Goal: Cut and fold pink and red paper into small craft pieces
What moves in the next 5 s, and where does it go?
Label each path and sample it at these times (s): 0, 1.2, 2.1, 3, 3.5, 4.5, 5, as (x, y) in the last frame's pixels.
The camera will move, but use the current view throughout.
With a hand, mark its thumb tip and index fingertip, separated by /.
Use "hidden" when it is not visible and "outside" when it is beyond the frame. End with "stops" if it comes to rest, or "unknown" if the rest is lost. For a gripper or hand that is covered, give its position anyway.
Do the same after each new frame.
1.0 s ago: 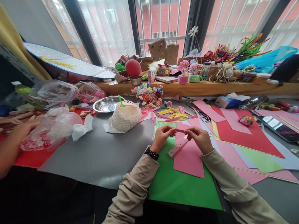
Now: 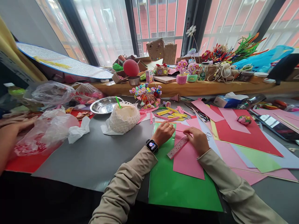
narrow pink paper strip: (179, 131) (181, 132) (181, 132) (181, 132) (171, 120) stops
large black-handled scissors: (200, 114) (200, 114) (200, 114) (200, 114) (200, 114) (200, 114) (196, 109)
left hand: (173, 129)/(173, 130) (176, 134)/(175, 135) (175, 133)/(174, 134) (175, 133)/(174, 135) (168, 126)/(166, 128) (169, 132)/(169, 128) (168, 131)/(169, 128)
right hand: (185, 132)/(183, 133) (183, 134)/(182, 135) (185, 133)/(183, 133) (186, 133)/(185, 134) (188, 131)/(187, 132) (206, 118)/(205, 118) unknown

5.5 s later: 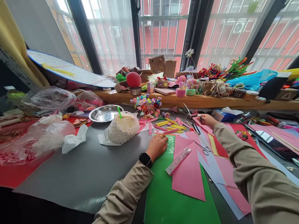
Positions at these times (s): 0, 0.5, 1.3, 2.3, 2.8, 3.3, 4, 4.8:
narrow pink paper strip: (170, 132) (172, 131) (169, 133) (172, 135) (168, 136) (166, 134) (157, 128) (161, 130)
large black-handled scissors: (191, 117) (202, 105) (177, 125) (180, 130) (176, 134) (174, 136) (174, 136) (174, 138)
left hand: (167, 143)/(168, 140) (170, 138)/(170, 134) (168, 134)/(172, 141) (171, 138)/(177, 138) (171, 136)/(171, 132) (169, 134)/(169, 137) (159, 125)/(158, 122) (162, 128)/(160, 129)
right hand: (195, 117)/(199, 119) (212, 116)/(218, 121) (187, 137)/(187, 141) (176, 146)/(175, 144) (183, 146)/(182, 141) stops

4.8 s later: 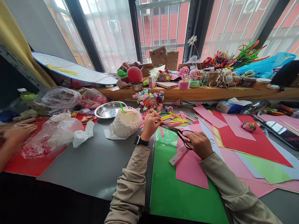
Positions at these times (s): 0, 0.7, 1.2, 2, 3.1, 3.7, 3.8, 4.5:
narrow pink paper strip: (164, 123) (157, 115) (160, 120) (164, 125) (160, 119) stops
left hand: (164, 121)/(162, 122) (158, 116)/(155, 119) (164, 123)/(164, 122) (163, 126)/(163, 127) (160, 119)/(161, 119) stops

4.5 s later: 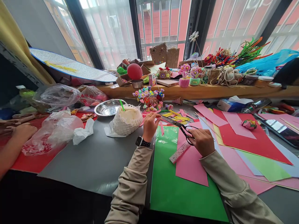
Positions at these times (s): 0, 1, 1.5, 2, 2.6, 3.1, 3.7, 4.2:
narrow pink paper strip: (160, 118) (163, 121) (165, 121) (166, 123) (167, 125) (167, 124) (166, 124) (166, 122)
left hand: (162, 119)/(161, 117) (165, 117)/(165, 120) (167, 118)/(167, 120) (166, 118)/(166, 121) (167, 121)/(168, 122) (166, 120)/(167, 121) (164, 121)/(165, 121) (164, 119)/(165, 120)
right hand: (188, 134)/(188, 131) (189, 135)/(188, 131) (189, 138)/(186, 133) (192, 135)/(190, 131) (195, 132)/(193, 128) stops

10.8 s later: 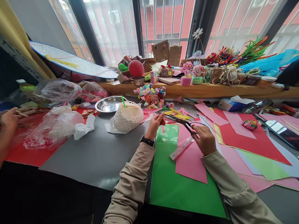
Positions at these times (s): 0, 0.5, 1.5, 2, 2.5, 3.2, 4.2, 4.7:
narrow pink paper strip: (164, 119) (164, 120) (169, 123) stops
left hand: (164, 114)/(164, 121) (163, 114)/(164, 120) (164, 120)/(166, 120) (164, 118)/(166, 119) stops

